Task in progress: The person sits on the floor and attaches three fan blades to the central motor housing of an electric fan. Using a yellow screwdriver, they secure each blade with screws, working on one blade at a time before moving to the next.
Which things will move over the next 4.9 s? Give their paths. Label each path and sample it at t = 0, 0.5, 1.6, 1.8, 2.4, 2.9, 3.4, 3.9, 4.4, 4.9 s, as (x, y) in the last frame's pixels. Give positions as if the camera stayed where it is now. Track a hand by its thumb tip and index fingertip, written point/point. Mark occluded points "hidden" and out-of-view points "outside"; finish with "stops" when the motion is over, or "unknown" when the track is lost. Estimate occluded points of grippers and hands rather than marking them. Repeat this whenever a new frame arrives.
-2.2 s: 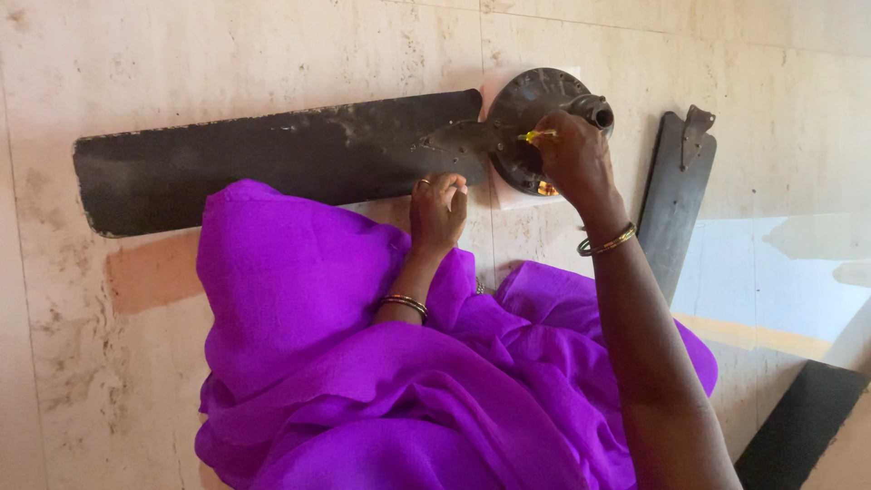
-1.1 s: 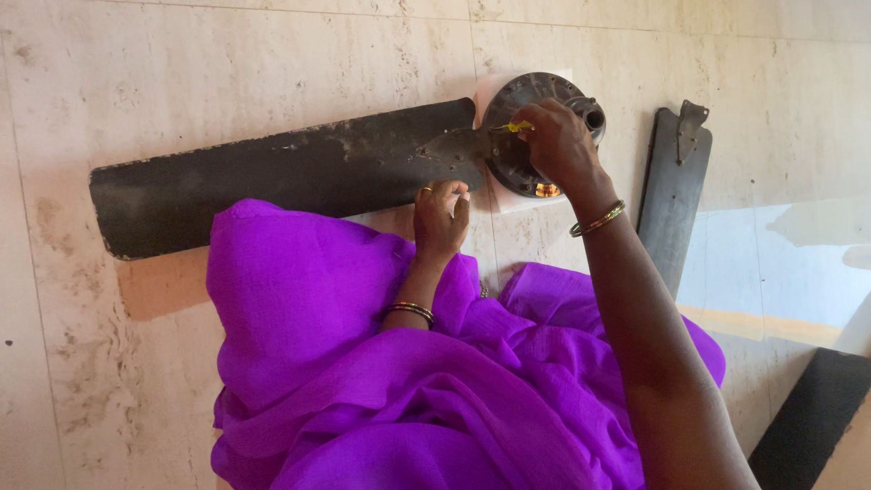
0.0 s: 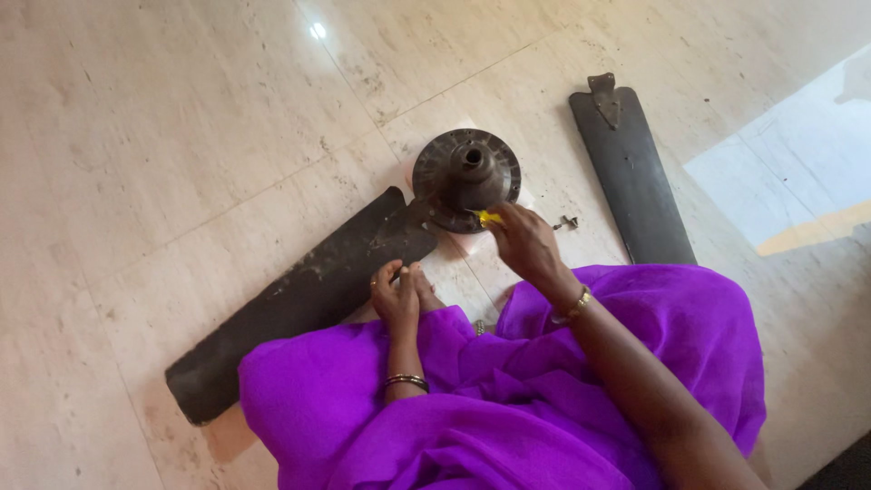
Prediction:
yellow screwdriver: (487, 218) (629, 191) (610, 203) (608, 204) (592, 217) (538, 218) (533, 218) (514, 237) (500, 246) (498, 232)
round fan motor housing: (467, 178) (467, 178) (467, 178) (461, 182) (464, 199) (479, 187) (482, 188) (482, 191) (483, 190) (474, 183)
dark fan blade: (302, 299) (307, 276) (260, 182) (269, 194) (297, 122) (323, 115) (336, 103) (398, 62) (439, 94) (426, 56)
left hand: (407, 267)/(399, 264) (391, 271)/(369, 279) (384, 217)/(373, 222) (392, 207)/(381, 212) (393, 185)/(391, 190) (455, 227)/(427, 220) (457, 233)/(434, 215) (430, 222)/(423, 197) (434, 198)/(414, 182) (419, 197)/(403, 186)
right hand: (488, 224)/(490, 213) (610, 189)/(626, 186) (593, 202)/(605, 201) (591, 202)/(603, 201) (581, 211)/(582, 220) (525, 214)/(534, 211) (520, 216)/(520, 227) (499, 238)/(501, 251) (483, 245)/(485, 252) (482, 234)/(487, 243)

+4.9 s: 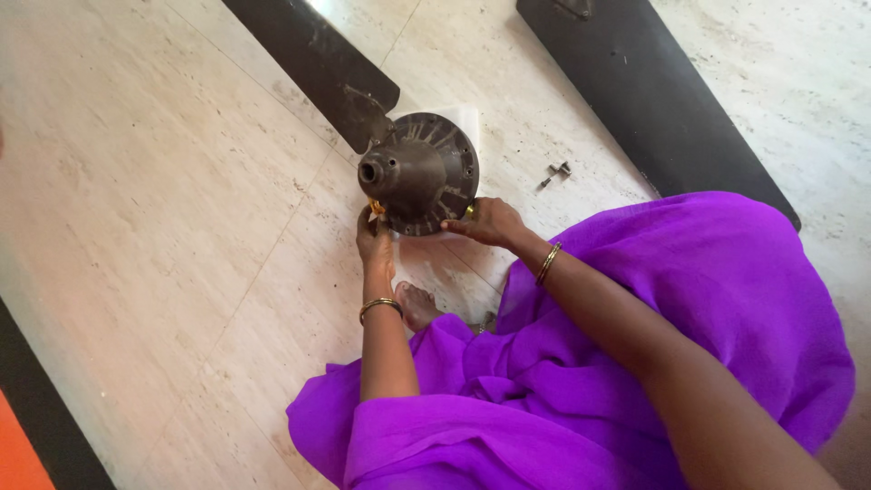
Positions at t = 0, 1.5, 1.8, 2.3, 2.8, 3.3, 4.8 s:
yellow screwdriver: (470, 210) (695, 115) (689, 127) (697, 123) (742, 80) hidden (406, 267)
round fan motor housing: (421, 173) (404, 146) stops
dark fan blade: (320, 61) (273, 64) stops
dark fan blade: (651, 95) (600, 51) (605, 52) (628, 52) (670, 79) outside (194, 400)
left hand: (383, 213)/(370, 205) (415, 243)/(404, 232) (429, 252)/(426, 249) (458, 280)/(456, 292) (477, 296)/(471, 303) (435, 260)/(434, 253) (282, 287)/(277, 289)
right hand: (445, 228)/(470, 221) (661, 150)/(710, 112) (685, 134)/(704, 120) (686, 138)/(715, 115) (723, 89)/(747, 92) outside (384, 291)/(387, 255)

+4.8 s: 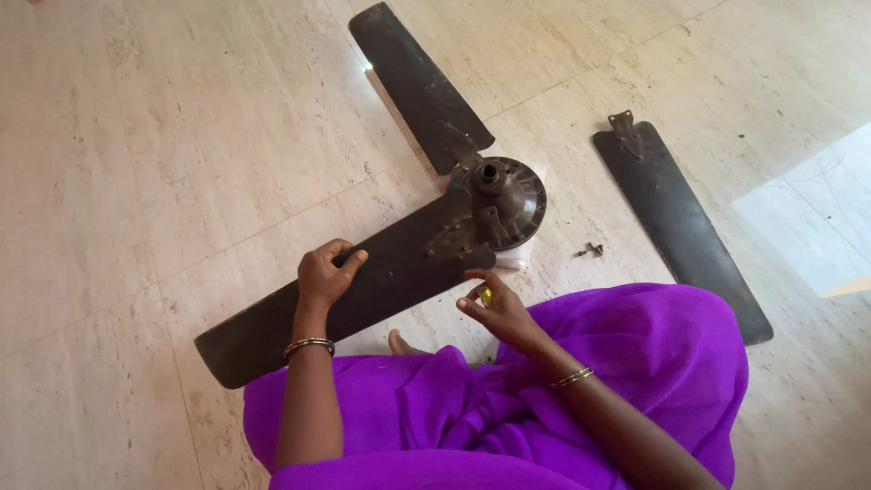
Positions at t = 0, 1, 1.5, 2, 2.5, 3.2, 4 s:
yellow screwdriver: (485, 294) (535, 293) (537, 266) (561, 213) (574, 218) (576, 230) (536, 268)
round fan motor housing: (501, 201) (501, 201) (501, 201) (511, 209) (516, 209) (516, 215) (510, 207)
dark fan blade: (351, 289) (332, 319) (349, 315) (345, 313) (348, 313) stops
left hand: (367, 252)/(354, 252) (364, 269)/(357, 277) (370, 269)/(364, 276) (369, 267)/(364, 277) (372, 270)/(366, 281) stops
right hand: (460, 302)/(468, 277) (537, 266)/(527, 266) (508, 270)/(515, 262) (537, 221)/(562, 194) (555, 214)/(561, 230) (556, 225)/(561, 236) (512, 268)/(521, 268)

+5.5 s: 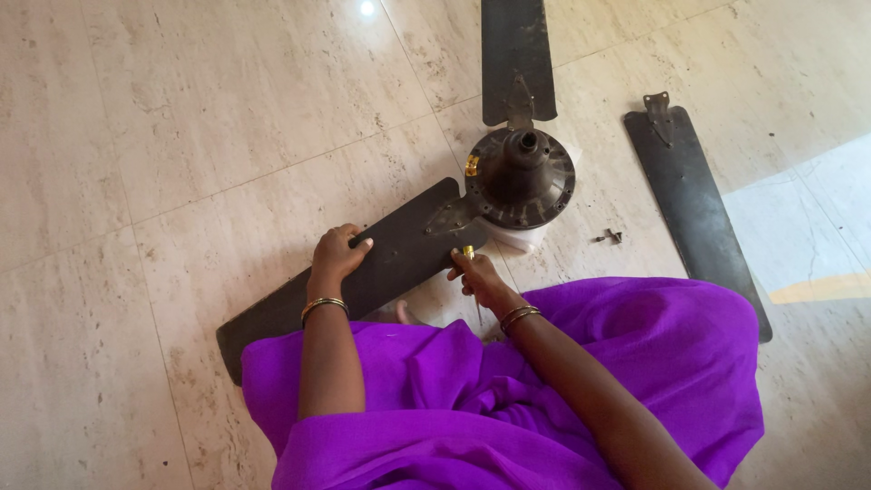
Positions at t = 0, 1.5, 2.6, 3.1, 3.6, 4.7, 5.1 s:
yellow screwdriver: (468, 255) (564, 247) (488, 273) (491, 293) (495, 298) (492, 306) (488, 310)
dark fan blade: (357, 276) (365, 266) (365, 266) (365, 266) (365, 266) (365, 266) (366, 258)
left hand: (370, 242)/(358, 231) (436, 255)/(431, 238) (475, 287)/(474, 283) (475, 302)/(475, 295) (475, 304)/(476, 299) (472, 307)/(476, 298) (368, 256)/(355, 242)
right hand: (455, 249)/(456, 268) (565, 232)/(562, 221) (635, 215)/(633, 211) (605, 234)/(599, 229) (598, 234)/(595, 232) (593, 233)/(588, 225) (592, 230)/(582, 225)

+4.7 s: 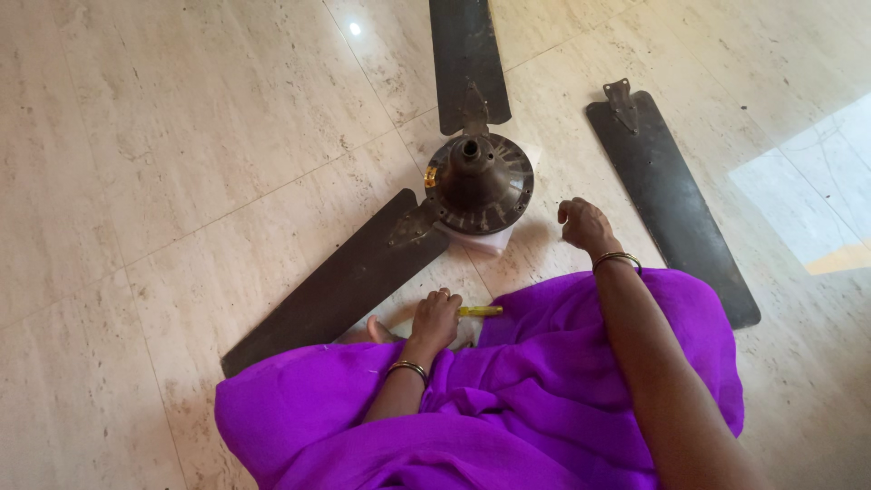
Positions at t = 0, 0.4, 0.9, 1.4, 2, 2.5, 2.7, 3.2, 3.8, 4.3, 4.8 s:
dark fan blade: (340, 286) (341, 278) (348, 282) (352, 288) (331, 298) (325, 299) (330, 300) (342, 299) (334, 311) stops
left hand: (454, 315)/(456, 306) (343, 275)/(330, 263) (363, 281)/(345, 256) (346, 275)/(331, 263) (327, 264)/(330, 267) (325, 263)/(329, 269) (329, 265)/(331, 271) (340, 269)/(338, 271) (365, 255)/(357, 253) stops
right hand: (569, 229)/(563, 221) (566, 227)/(557, 222) (506, 259)/(500, 258) (461, 297)/(458, 291) (463, 302)/(461, 297) (471, 303)/(466, 296) (464, 292)/(462, 284) (449, 255)/(456, 269) (449, 261)/(458, 272) (448, 268)/(460, 275) (448, 269)/(460, 277)

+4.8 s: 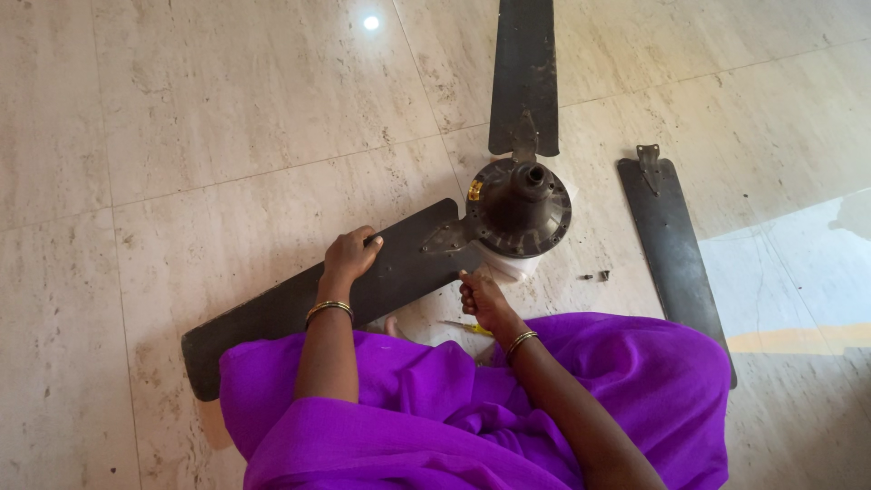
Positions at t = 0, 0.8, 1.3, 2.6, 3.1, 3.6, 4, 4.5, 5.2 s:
small metal screw: hidden hidden hidden (495, 247) (484, 229) (480, 235) stops
right hand: (461, 273)/(472, 283) (481, 288)/(479, 278) (491, 294)/(487, 287) (501, 253)/(499, 247) (492, 229)/(486, 222) (486, 231)/(477, 224) stops

